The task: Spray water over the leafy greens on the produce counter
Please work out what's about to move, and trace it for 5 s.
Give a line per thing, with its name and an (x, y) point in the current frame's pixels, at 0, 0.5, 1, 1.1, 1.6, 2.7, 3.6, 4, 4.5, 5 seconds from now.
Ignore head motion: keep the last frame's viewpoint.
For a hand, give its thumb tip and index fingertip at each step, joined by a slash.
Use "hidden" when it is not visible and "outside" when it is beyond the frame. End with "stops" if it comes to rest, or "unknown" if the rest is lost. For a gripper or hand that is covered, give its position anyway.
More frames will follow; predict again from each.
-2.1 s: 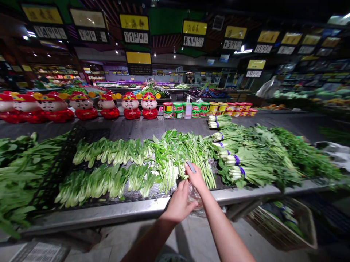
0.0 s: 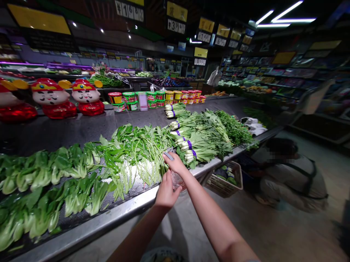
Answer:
clear plastic spray bottle with gray top: (175, 174) (176, 170) (177, 171) (179, 172) (180, 184) (181, 210) (166, 188) (157, 181) (150, 179) (145, 183)
left hand: (179, 186)/(171, 168) (179, 181)/(171, 164) (182, 182)/(174, 164) (183, 184)/(174, 166) (185, 198)/(175, 177) (185, 230)/(176, 199) (168, 205)/(161, 181) (161, 195)/(153, 174) (155, 193)/(145, 172) (151, 198)/(136, 177)
right hand: (164, 155)/(163, 160) (164, 151)/(164, 156) (168, 151)/(169, 157) (168, 151)/(169, 158) (169, 162)/(172, 169) (170, 182)/(171, 189) (153, 167)/(153, 165) (145, 159)/(145, 162) (137, 158)/(137, 161) unknown

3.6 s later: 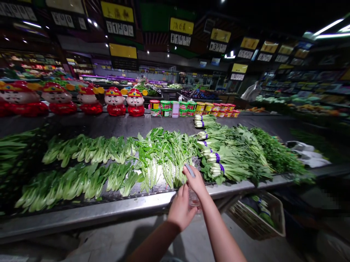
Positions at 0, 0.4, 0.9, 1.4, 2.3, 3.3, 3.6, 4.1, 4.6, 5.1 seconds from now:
clear plastic spray bottle with gray top: (193, 191) (186, 182) (180, 178) (174, 181) (177, 202) (184, 216) (177, 216) (164, 214) (157, 204) (153, 190)
left hand: (194, 208)/(188, 184) (188, 196)/(183, 174) (183, 193)/(175, 171) (178, 196)/(167, 173) (182, 221)/(170, 190) (192, 244)/(177, 202) (185, 242)/(170, 203) (175, 232)/(157, 201) (164, 227)/(151, 193) (160, 211)/(149, 178)
right hand: (185, 167)/(182, 167) (178, 159)/(176, 162) (172, 156)/(170, 159) unknown

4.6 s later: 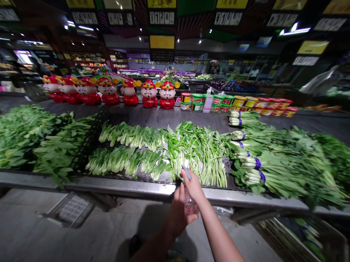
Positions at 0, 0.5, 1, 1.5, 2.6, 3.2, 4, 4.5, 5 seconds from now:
clear plastic spray bottle with gray top: (189, 196) (187, 182) (182, 179) (177, 193) (158, 169) (152, 163) (142, 166) (135, 165) (127, 163)
left hand: (194, 218)/(183, 184) (192, 202)/(182, 170) (185, 201)/(177, 170) (181, 215)/(173, 181) (161, 186)/(156, 159) unknown
right hand: (182, 170)/(180, 174) (181, 157)/(181, 164) (176, 156)/(175, 160) (172, 167)/(172, 172) (153, 147)/(155, 154) (145, 141)/(147, 148) (134, 144)/(137, 151) (126, 144)/(129, 151) (118, 142)/(122, 148)

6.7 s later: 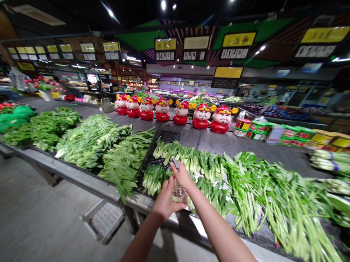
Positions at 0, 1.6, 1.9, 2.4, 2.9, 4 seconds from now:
clear plastic spray bottle with gray top: (177, 185) (173, 206) (178, 211) (198, 228) (222, 242) outside
left hand: (185, 206)/(174, 174) (184, 227)/(168, 194) (189, 233)/(170, 200) (211, 255)/(188, 215) outside/(209, 226) outside/(245, 245)
right hand: (171, 162)/(171, 168) (163, 181)/(164, 188) (166, 186)/(167, 192) (183, 198)/(184, 206) (204, 206)/(203, 213) (245, 223)/(234, 218)

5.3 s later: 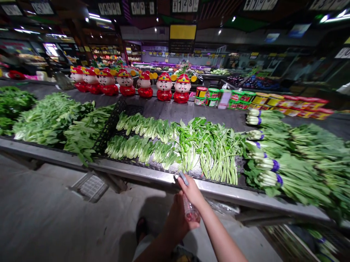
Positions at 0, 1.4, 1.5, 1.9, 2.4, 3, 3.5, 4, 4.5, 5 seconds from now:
clear plastic spray bottle with gray top: (189, 202) (200, 176) (202, 176) (211, 176) (214, 183) (204, 193) (205, 175) (205, 176) (223, 176) (245, 184)
left hand: (196, 226)/(184, 191) (208, 197)/(195, 166) (209, 198)/(197, 166) (217, 198)/(206, 166) (220, 207)/(208, 171) (211, 217)/(201, 181) (208, 194)/(204, 162) (205, 196)/(203, 165) (224, 195)/(220, 164) (251, 206)/(239, 171)
right hand: (179, 177)/(178, 178) (193, 153)/(192, 158) (194, 154)/(193, 158) (204, 153)/(200, 154) (208, 159)/(204, 159) (198, 168)/(195, 170) (205, 150)/(202, 152) (205, 153)/(202, 154) (220, 151)/(216, 154) (240, 157)/(235, 160)

